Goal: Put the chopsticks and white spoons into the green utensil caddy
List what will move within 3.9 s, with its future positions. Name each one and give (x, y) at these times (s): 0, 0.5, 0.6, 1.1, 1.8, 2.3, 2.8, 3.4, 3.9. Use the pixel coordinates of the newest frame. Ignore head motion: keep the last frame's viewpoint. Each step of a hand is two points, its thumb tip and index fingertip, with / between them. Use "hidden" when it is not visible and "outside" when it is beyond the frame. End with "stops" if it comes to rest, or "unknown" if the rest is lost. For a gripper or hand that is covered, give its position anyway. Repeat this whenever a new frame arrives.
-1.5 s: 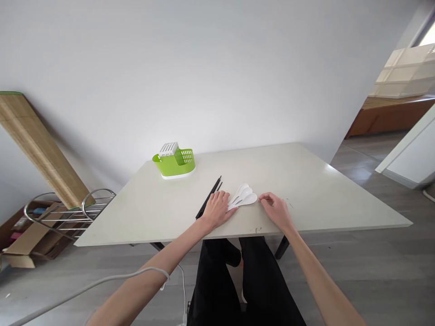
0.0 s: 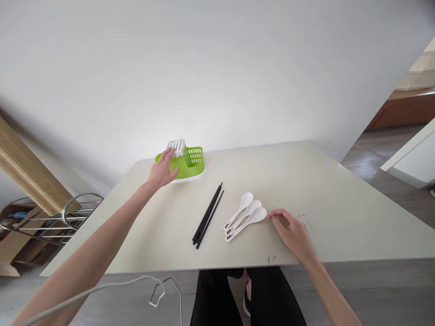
green utensil caddy: (182, 163) (222, 160) (225, 163) (228, 164) (235, 163) stops
pair of black chopsticks: (207, 213) (207, 213) (207, 213) (207, 213) (207, 213) (207, 213) (205, 215) (189, 209) (172, 208)
left hand: (176, 169)/(175, 149) (213, 167)/(223, 146) (217, 169)/(228, 149) (223, 171)/(233, 150) (222, 169)/(233, 152) (204, 206)/(202, 207) (207, 212)/(204, 212) (190, 210)/(189, 212) (176, 208)/(173, 211)

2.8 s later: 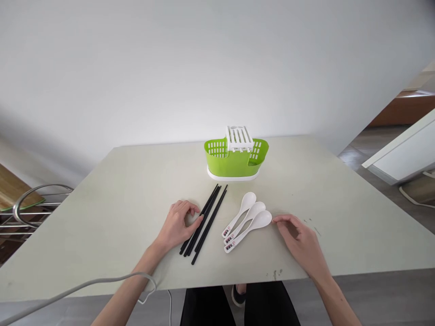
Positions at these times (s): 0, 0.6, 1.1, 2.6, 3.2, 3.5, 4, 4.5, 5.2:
pair of black chopsticks: (199, 219) (180, 212) (159, 212) (224, 210) (217, 181) (171, 107) (210, 131) (214, 135) (206, 137)
left hand: (202, 216)/(198, 216) (180, 213)/(179, 215) (163, 212)/(159, 214) (227, 206)/(227, 213) (206, 165)/(203, 172) (168, 99)/(165, 108) (212, 127)/(206, 131) (221, 137)/(213, 141) (209, 134)/(203, 138)
right hand: (279, 222)/(274, 224) (280, 222)/(274, 224) (281, 221)/(274, 223) (259, 247)/(235, 248) (282, 244)/(257, 233) (311, 224)/(298, 220) (300, 226)/(289, 225) (297, 226)/(287, 226) (296, 226)/(287, 226)

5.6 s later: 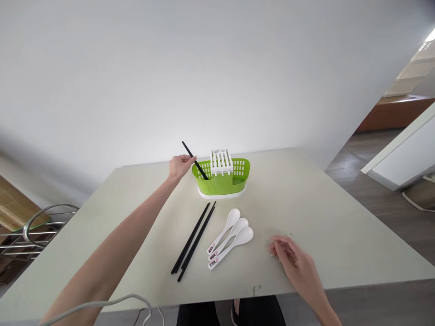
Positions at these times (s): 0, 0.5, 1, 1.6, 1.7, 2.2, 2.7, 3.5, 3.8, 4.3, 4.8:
pair of black chopsticks: (191, 237) (191, 237) (191, 237) (188, 239) (177, 238) (162, 216) (163, 199) (163, 169) (168, 159) (183, 161) (189, 162)
left hand: (197, 158)/(194, 161) (200, 159)/(194, 161) (193, 209)/(189, 210) (193, 226)/(190, 225) (183, 225)/(182, 226) (162, 220)/(160, 223) unknown

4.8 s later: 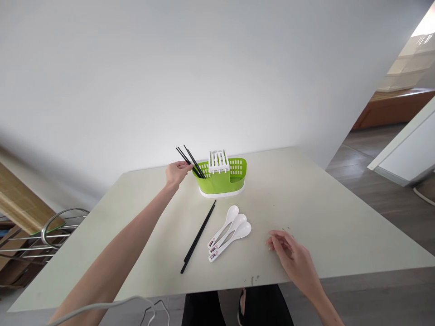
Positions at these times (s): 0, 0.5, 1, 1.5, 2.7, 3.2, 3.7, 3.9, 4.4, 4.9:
pair of black chopsticks: (198, 236) (198, 236) (198, 236) (199, 236) (182, 217) (197, 229) (203, 230) (206, 230) (207, 230) (203, 233)
left hand: (195, 167)/(189, 165) (198, 165)/(192, 167) (187, 167)/(185, 170) (206, 225)/(202, 222) (184, 208)/(186, 210) (194, 215)/(201, 216) (201, 219)/(206, 221) (205, 222)/(208, 225) (208, 224)/(208, 228) (193, 216)/(198, 220)
right hand: (273, 238)/(269, 237) (273, 238)/(269, 237) (273, 239)/(269, 237) (272, 239)/(270, 238) (268, 242)/(264, 241) (219, 274)/(211, 274) (224, 270)/(218, 275) (228, 266)/(220, 272) (233, 260)/(224, 265) (233, 261)/(223, 268)

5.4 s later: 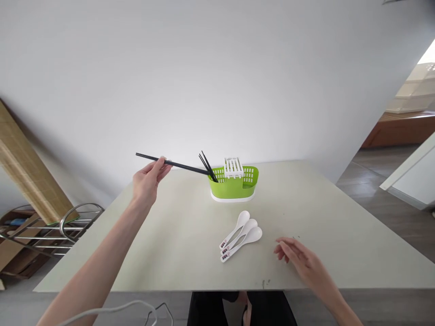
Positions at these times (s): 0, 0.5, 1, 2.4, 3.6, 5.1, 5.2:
pair of black chopsticks: (173, 164) (200, 166) (205, 168) stops
white plastic spoon: (243, 243) (243, 243) (243, 243) (243, 243) (228, 178) (208, 174) (208, 174)
left hand: (166, 159)/(167, 162) (203, 162)/(199, 166) (212, 169)/(206, 172) (195, 236)/(194, 236) (191, 238)/(193, 242) (194, 236)/(194, 240) (194, 236)/(195, 239)
right hand: (282, 245)/(274, 244) (293, 242)/(285, 243) (292, 242)/(285, 242) (277, 236)/(274, 236) (241, 167)/(247, 174) (249, 208)/(249, 208) (254, 216)/(255, 215)

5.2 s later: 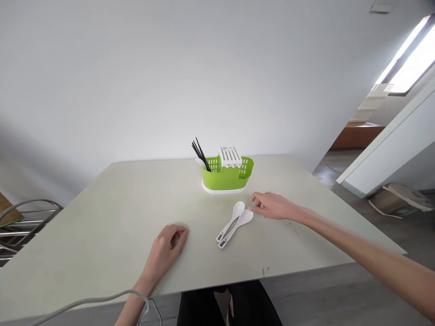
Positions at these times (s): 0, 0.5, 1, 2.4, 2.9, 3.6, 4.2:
white plastic spoon: (237, 227) (239, 229) (225, 152) (200, 164) (200, 164) hidden hidden
white plastic spoon: (231, 220) (231, 220) (231, 220) (231, 221) (222, 186) (208, 165) (206, 169)
right hand: (250, 207)/(251, 206) (250, 212)/(257, 217) (241, 140)/(241, 144) (240, 208)/(242, 207) (236, 170)/(236, 175) (220, 160)/(216, 164) (210, 173)/(210, 174)

